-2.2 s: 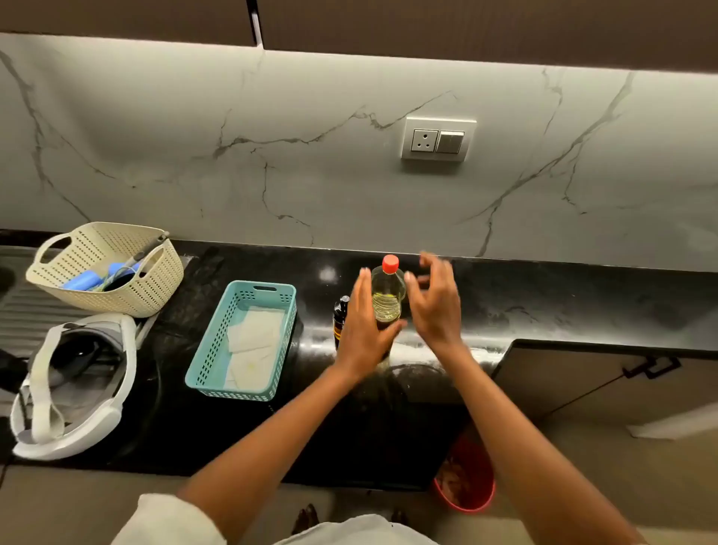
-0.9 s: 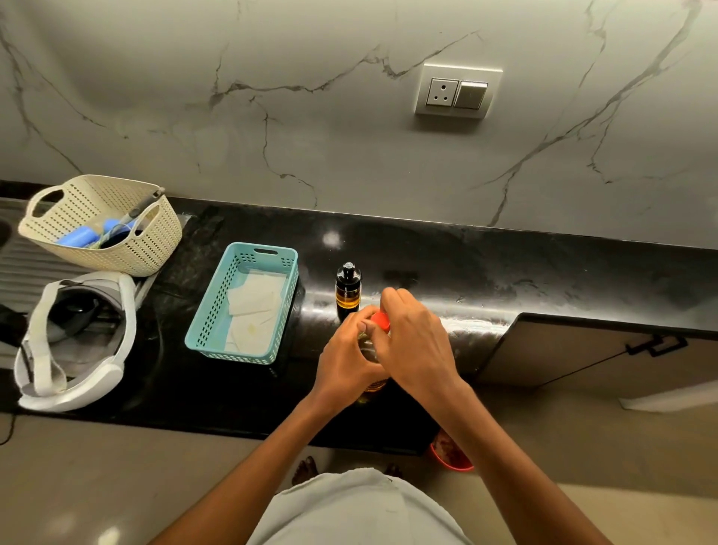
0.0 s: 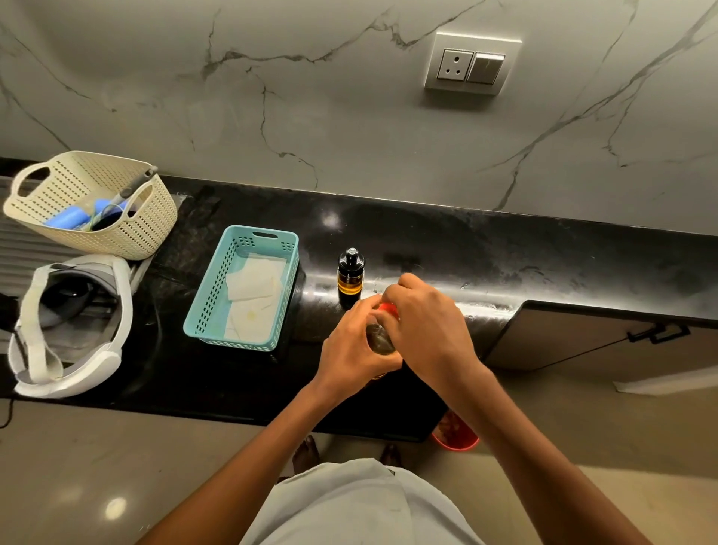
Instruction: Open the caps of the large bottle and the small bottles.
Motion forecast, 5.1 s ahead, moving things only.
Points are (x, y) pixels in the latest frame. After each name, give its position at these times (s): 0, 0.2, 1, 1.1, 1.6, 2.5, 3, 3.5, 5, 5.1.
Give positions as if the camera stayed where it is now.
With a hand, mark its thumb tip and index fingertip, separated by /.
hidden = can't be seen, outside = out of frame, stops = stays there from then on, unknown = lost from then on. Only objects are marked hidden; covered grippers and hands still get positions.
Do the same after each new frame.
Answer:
red bottle cap: (388, 309) (387, 313) (418, 295) (434, 304) (439, 356) stops
small glass dispenser bottle: (350, 283) (350, 283) (350, 283) (350, 283) (350, 283) (349, 278) (328, 309) (322, 366) (330, 359) (330, 360)
black spout cap: (351, 260) (351, 260) (351, 260) (351, 260) (351, 260) (350, 260) (330, 294) (322, 356) (422, 371) (423, 370)
left hand: (409, 355)/(389, 298) (407, 356)/(388, 308) (408, 352)/(389, 299) (408, 353)/(389, 299) (409, 354)/(389, 300) (367, 290)/(345, 263) (346, 320)/(330, 296) (339, 377)/(332, 350) (347, 378)/(332, 349) (347, 378)/(332, 349)
right hand: (373, 306)/(382, 298) (380, 316)/(365, 294) (406, 302)/(418, 292) (425, 312)/(438, 311) (437, 366)/(442, 364) (376, 399)/(380, 401) (357, 400)/(354, 395) (329, 371)/(334, 364) (423, 383)/(432, 383) (424, 381)/(434, 381)

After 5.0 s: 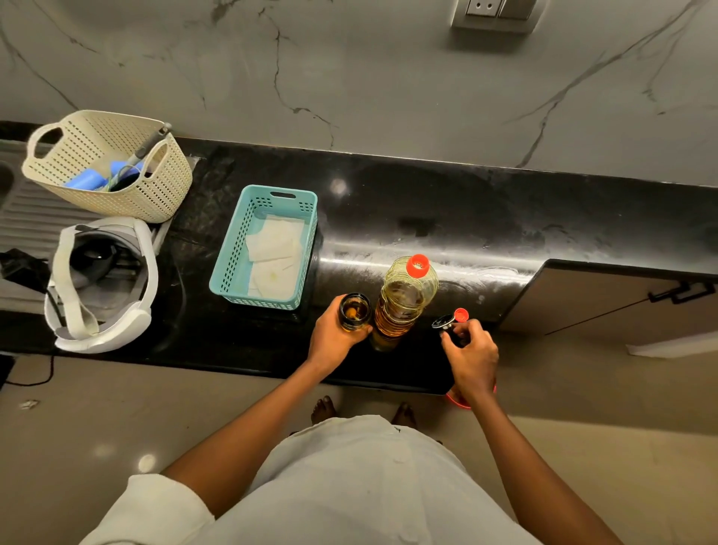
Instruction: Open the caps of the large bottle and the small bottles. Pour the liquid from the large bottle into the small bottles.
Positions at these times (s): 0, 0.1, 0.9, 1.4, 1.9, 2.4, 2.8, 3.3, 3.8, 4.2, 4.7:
large clear oil bottle: (404, 297) (404, 297) (404, 295) (405, 292) (405, 289) (423, 260) (522, 179) (565, 148) (541, 135) (527, 125) (531, 126)
small glass dispenser bottle: (355, 315) (354, 315) (354, 314) (354, 314) (355, 313) (356, 288) (378, 210) (394, 192) (398, 187) (395, 185) (393, 178)
left hand: (371, 333)/(355, 306) (371, 333)/(355, 306) (370, 333)/(355, 305) (371, 333)/(355, 303) (372, 332)/(356, 305) (381, 308)/(362, 283) (409, 223)/(385, 185) (424, 207)/(399, 174) (422, 202)/(396, 169) (418, 197)/(392, 166) (417, 192)/(391, 161)
right hand: (445, 338)/(455, 338) (446, 336)/(456, 336) (385, 321)/(436, 276) (375, 296)/(406, 277) (380, 293)/(403, 277) (393, 256)/(419, 242) (475, 177)/(509, 154) (517, 152)/(561, 115) (500, 162)/(527, 105) (493, 155)/(516, 112) (490, 154)/(504, 109)

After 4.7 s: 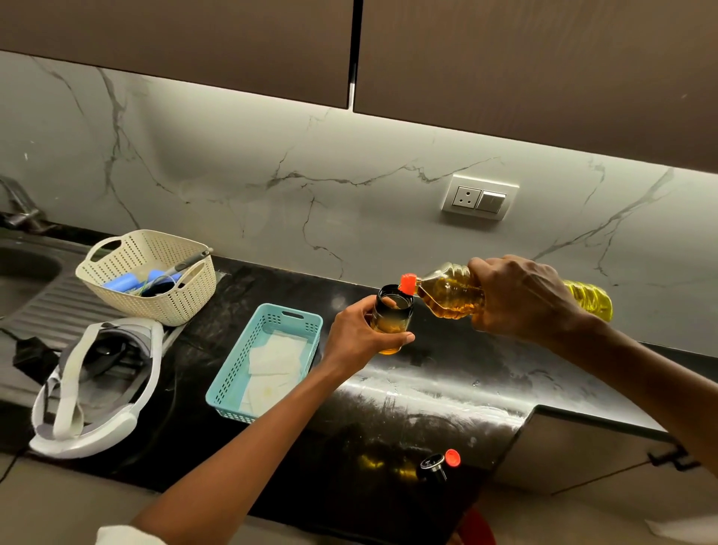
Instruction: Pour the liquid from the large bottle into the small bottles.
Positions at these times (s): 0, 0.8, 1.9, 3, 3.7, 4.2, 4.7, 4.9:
large clear oil bottle: (499, 297) (503, 295) (457, 332) (446, 367) (412, 389) stops
small glass dispenser bottle: (392, 318) (390, 320) (386, 332) (377, 365) (357, 403) (354, 408) stops
left hand: (411, 332)/(391, 304) (409, 334)/(389, 306) (403, 350)/(384, 318) (397, 394)/(383, 359) (372, 430)/(358, 395) (370, 436)/(356, 399) (367, 440)/(347, 396) (357, 452)/(333, 398)
right hand: (470, 311)/(479, 280) (468, 309)/(477, 274) (439, 350)/(455, 322) (419, 364)/(438, 347) (391, 384)/(411, 366) (390, 390)/(416, 370) (394, 416)/(424, 388) (450, 451)/(461, 436)

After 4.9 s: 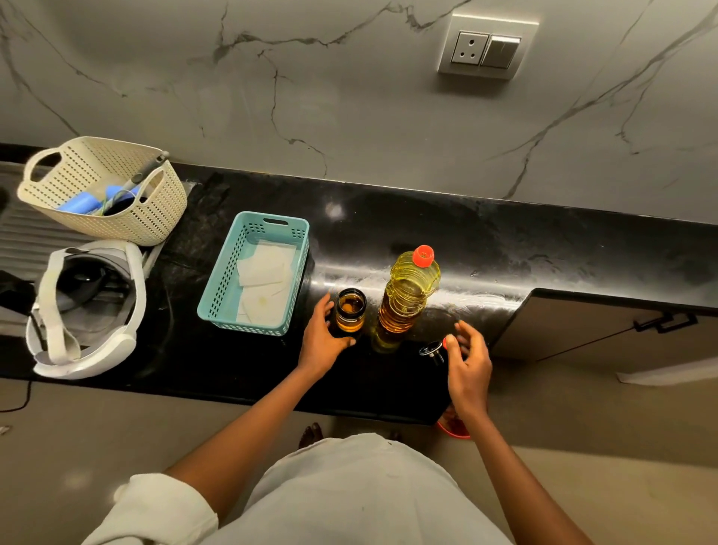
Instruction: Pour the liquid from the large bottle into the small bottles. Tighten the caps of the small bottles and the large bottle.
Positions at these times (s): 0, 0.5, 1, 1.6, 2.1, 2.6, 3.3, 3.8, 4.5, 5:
black spout cap: (432, 352) (435, 352) (384, 335) (344, 303) stops
left hand: (356, 348)/(328, 301) (355, 356)/(332, 306) (370, 337)/(339, 295) (364, 325)/(352, 305) (363, 325)/(351, 305) (363, 326)/(352, 303) (366, 361)/(319, 324) (364, 327)/(345, 295) (364, 324)/(351, 304) (364, 323)/(350, 302)
right hand: (447, 339)/(458, 324) (429, 365)/(443, 355) (383, 340)/(388, 323) (352, 302)/(348, 294) (354, 301)/(352, 295) (356, 303)/(350, 297) (392, 356)/(405, 320) (348, 323)/(346, 289) (358, 302)/(352, 297) (357, 301)/(347, 291)

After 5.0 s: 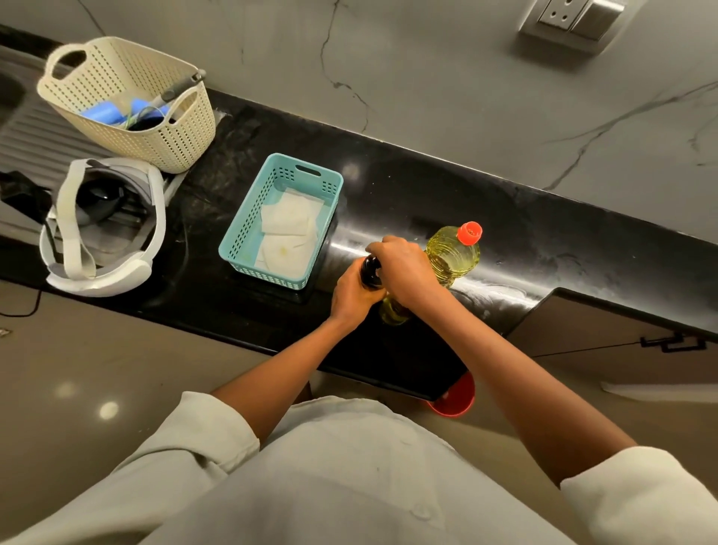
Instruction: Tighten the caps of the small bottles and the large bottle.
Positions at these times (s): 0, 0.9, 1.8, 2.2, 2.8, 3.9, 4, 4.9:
red bottle cap: hidden (470, 323) (516, 219) (481, 227) (473, 226) (470, 227) (472, 229) (474, 232)
left hand: (386, 292)/(375, 268) (443, 319)/(407, 270) (479, 291)/(434, 235) (476, 278)/(447, 237) (473, 277)/(444, 237) (470, 278)/(443, 238) (471, 280)/(443, 239) (339, 333)/(319, 293)
right hand: (385, 269)/(375, 257) (470, 328)/(480, 302) (507, 225)/(521, 214) (475, 236)/(489, 227) (467, 226)/(476, 216) (470, 224)/(483, 224) (469, 225)/(483, 224) (342, 314)/(344, 311)

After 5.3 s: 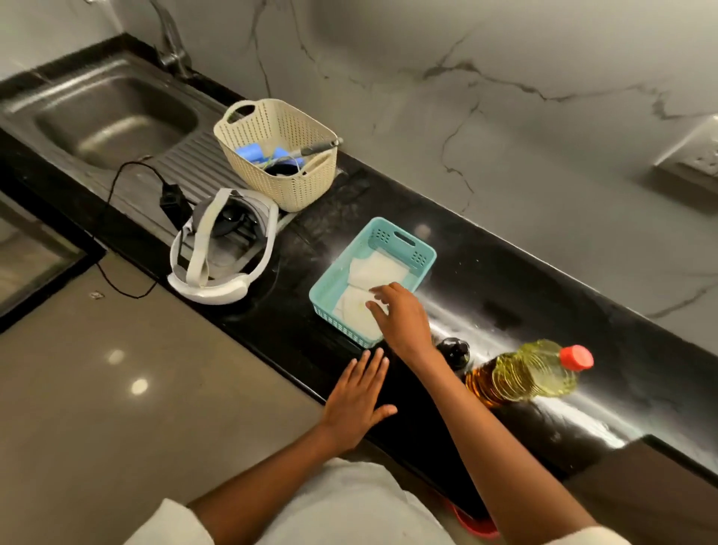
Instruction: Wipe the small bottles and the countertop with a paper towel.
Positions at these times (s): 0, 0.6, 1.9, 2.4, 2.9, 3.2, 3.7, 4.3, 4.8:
small glass dispenser bottle: (449, 360) (449, 360) (449, 360) (449, 360) (449, 360) (438, 358) (437, 351) (433, 354) (429, 355)
white paper towel: (376, 272) (362, 269) (443, 410) (447, 396) (472, 390) (469, 342) (462, 352) (459, 350) (454, 361)
left hand: (393, 405)/(377, 359) (392, 417)/(374, 370) (417, 410)/(415, 368) (444, 388)/(446, 384) (443, 378)/(450, 325) (446, 372)/(463, 347) (450, 367)/(468, 339) (443, 360)/(452, 339) (439, 365)/(453, 343)
right hand: (369, 300)/(370, 288) (359, 277)/(360, 272) (480, 411)/(473, 410) (468, 398)/(474, 393) (484, 402)/(493, 380) (466, 371)/(482, 346) (436, 364)/(473, 355) (440, 363)/(467, 352) (438, 378)/(467, 359)

